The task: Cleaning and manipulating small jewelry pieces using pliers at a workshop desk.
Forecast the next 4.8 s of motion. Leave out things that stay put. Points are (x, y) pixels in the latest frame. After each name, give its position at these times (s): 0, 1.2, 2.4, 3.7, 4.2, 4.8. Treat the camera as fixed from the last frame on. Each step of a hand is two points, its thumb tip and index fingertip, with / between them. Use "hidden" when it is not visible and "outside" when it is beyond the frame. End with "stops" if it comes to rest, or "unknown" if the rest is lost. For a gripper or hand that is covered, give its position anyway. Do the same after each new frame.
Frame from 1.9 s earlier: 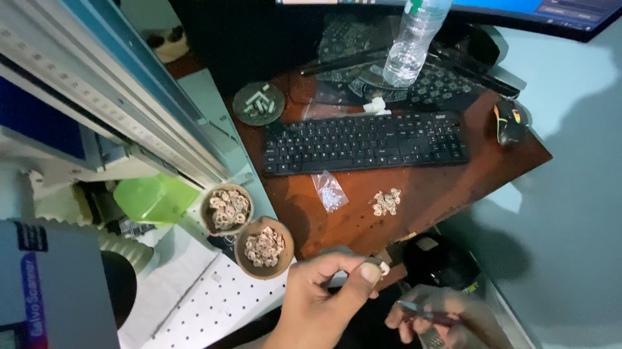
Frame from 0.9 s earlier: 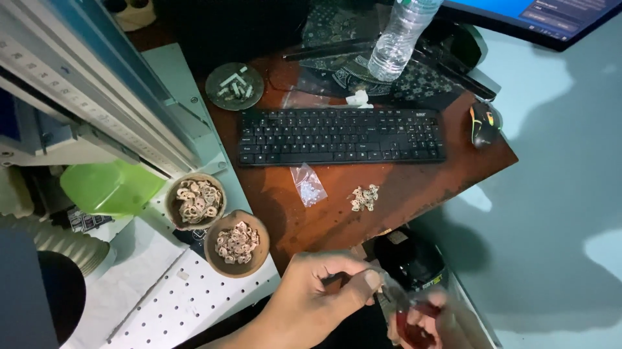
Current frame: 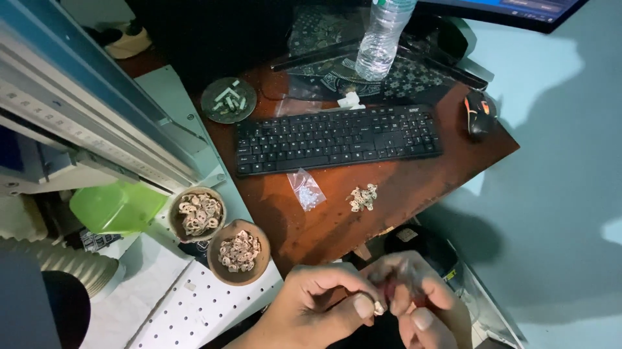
red-handled pliers: (406, 289) (416, 312) (419, 316) (424, 301) (427, 290) (390, 240)
small rose-gold jewelry piece: (378, 308) (377, 303) (378, 316) (379, 294) (385, 289) hidden
left hand: (373, 298)/(380, 303) (370, 295)/(377, 305) (372, 311)/(369, 313) (373, 294)/(363, 299) (379, 288)/(375, 293) (335, 258)/(343, 250)
right hand: (411, 299)/(375, 283) (385, 304)/(389, 311) (387, 307)/(392, 322) (383, 291)/(387, 307) (392, 288)/(385, 287) (398, 246)/(383, 259)

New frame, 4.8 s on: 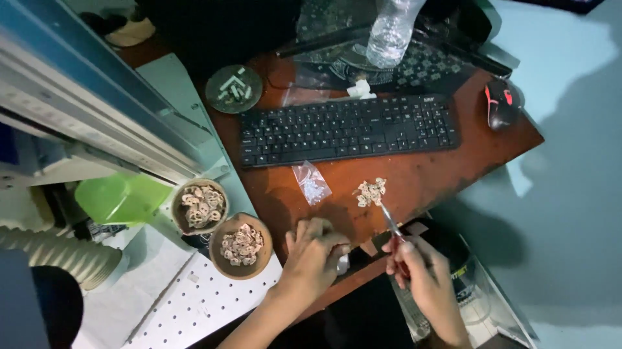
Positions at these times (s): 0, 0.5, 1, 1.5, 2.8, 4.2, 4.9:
red-handled pliers: (398, 238) (384, 249) (387, 269) (363, 259) (355, 259) (406, 268) (368, 244)
left hand: (340, 254)/(348, 247) (336, 242)/(341, 239) (337, 241)/(337, 229) (331, 249)/(335, 242) (330, 248)/(330, 247) (346, 212)/(357, 196) outside
right hand: (405, 244)/(389, 257) (392, 252)/(376, 262) (396, 269)/(385, 280) (373, 272)/(367, 268) (364, 273)/(368, 280) (419, 281)/(413, 296) (382, 245)/(379, 263)

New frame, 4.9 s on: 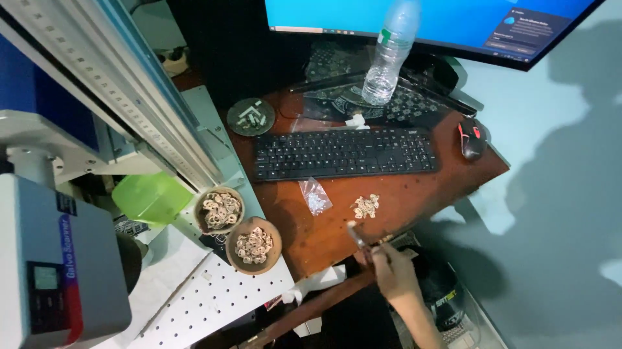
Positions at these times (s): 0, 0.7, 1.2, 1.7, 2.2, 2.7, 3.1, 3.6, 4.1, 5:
red-handled pliers: (364, 249) (370, 274) (368, 267) (373, 264) (332, 211) (327, 209) (370, 197) (445, 250) (464, 271) (483, 301)
small rose-gold jewelry piece: hidden hidden hidden hidden hidden (300, 194) (326, 180) (368, 233) (385, 254) (391, 271)
left hand: (323, 313)/(327, 319) (294, 327)/(300, 325) (319, 340)/(330, 341) (254, 252)/(267, 244) (264, 240)/(271, 236) (292, 209)/(308, 192) (322, 187)/(327, 178) (361, 237)/(367, 233) (381, 264)/(379, 252) (385, 282)/(389, 267)
right hand: (377, 250)/(374, 267) (380, 267)/(367, 280) (380, 266)/(367, 273) (377, 263)/(362, 266) (326, 219)/(328, 211) (326, 216)/(331, 205) (345, 207)/(352, 202) (388, 239)/(418, 250) (397, 254)/(434, 265) (450, 303)/(444, 290)

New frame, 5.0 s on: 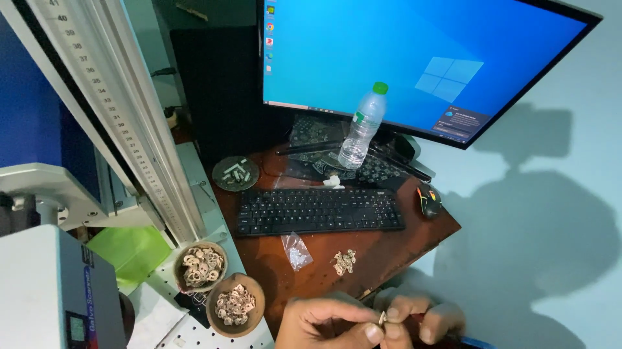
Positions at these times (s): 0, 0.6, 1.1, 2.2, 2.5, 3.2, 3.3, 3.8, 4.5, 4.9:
red-handled pliers: (461, 339) (444, 314) (431, 297) (410, 269) (417, 273) (428, 283) (425, 287) (426, 297) (429, 315) (430, 328)
small rose-gold jewelry piece: (382, 317) (375, 297) (362, 279) (360, 271) (364, 274) (379, 298) (378, 304) (378, 304) (382, 320) (378, 338)
left hand: (379, 327)/(381, 313) (373, 303)/(381, 296) (358, 286)/(364, 276) (358, 278)/(362, 270) (361, 282)/(365, 272) (377, 318)/(379, 283) (378, 315)/(383, 290) (361, 304)/(374, 300) (367, 314)/(388, 311) (372, 325)/(386, 326)
right hand: (435, 343)/(428, 333) (385, 305)/(413, 310) (377, 296)/(399, 295) (369, 275)/(383, 273) (373, 280)/(389, 276) (383, 296)/(403, 292) (383, 302)/(401, 295) (384, 306)/(402, 305) (382, 326)/(403, 325) (383, 348)/(402, 341)

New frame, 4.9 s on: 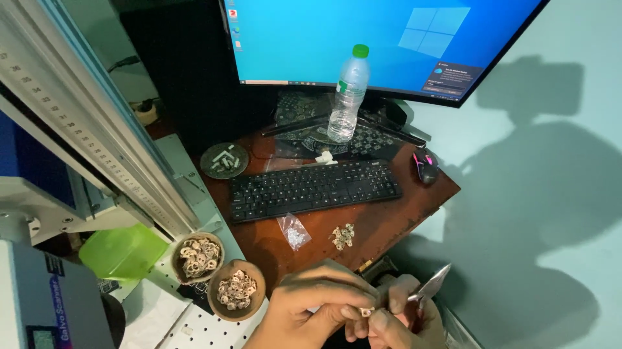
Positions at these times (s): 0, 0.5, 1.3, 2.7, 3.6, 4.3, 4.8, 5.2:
red-handled pliers: (421, 297) (420, 296) (428, 297) (445, 321) (438, 323) (433, 318) stops
small rose-gold jewelry piece: (366, 312) (367, 308) (369, 314) (378, 318) (377, 329) stops
left hand: (355, 302)/(370, 302) (358, 299)/(372, 291) (364, 325)/(361, 306) (370, 319)/(365, 303) (364, 333)/(360, 316) (368, 335)/(363, 318) stops
right hand: (375, 321)/(394, 311) (377, 313)/(393, 305) (382, 317)/(398, 307) (453, 319)/(422, 306) (441, 328)/(462, 308) (439, 319)/(463, 319) (433, 317)/(463, 340) (430, 321)/(465, 343)

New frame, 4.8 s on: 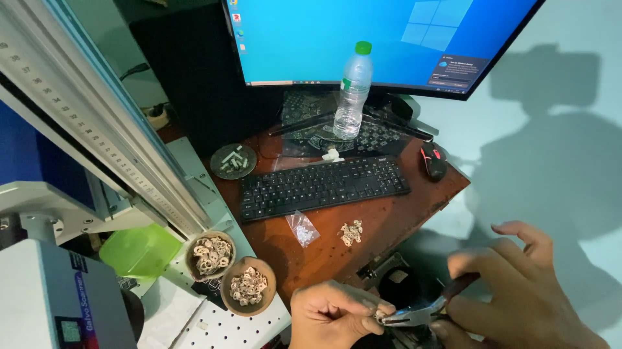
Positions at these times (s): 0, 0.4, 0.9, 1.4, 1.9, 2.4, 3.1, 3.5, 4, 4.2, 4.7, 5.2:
red-handled pliers: (437, 309) (437, 311) (440, 313) (439, 320) (441, 323) (432, 319) (429, 318) (425, 320) (426, 320) (427, 324) (435, 298) (416, 251)
small rose-gold jewelry piece: (380, 316) (379, 316) (381, 321) (382, 326) (381, 332) (369, 327) (368, 326) (366, 325) (367, 327) (367, 332) (364, 303) (370, 268)
left hand: (372, 319)/(367, 305) (375, 323)/(367, 308) (374, 327)/(368, 310) (374, 335)/(368, 316) (372, 338)/(365, 321) (373, 348)/(353, 324) outside/(355, 330) outside/(350, 332) (356, 343)/(350, 331) outside/(351, 338) (361, 309)/(350, 301) (365, 277)/(356, 276)
right hand: (437, 304)/(468, 326) (434, 308)/(470, 329) (450, 308)/(470, 304) (437, 309)/(477, 333) (441, 317)/(480, 336) (421, 310)/(455, 336) (420, 310)/(454, 332) (419, 311)/(445, 327) (416, 314)/(443, 329) (423, 306)/(449, 326) (447, 302)/(467, 321) (378, 264)/(381, 267)

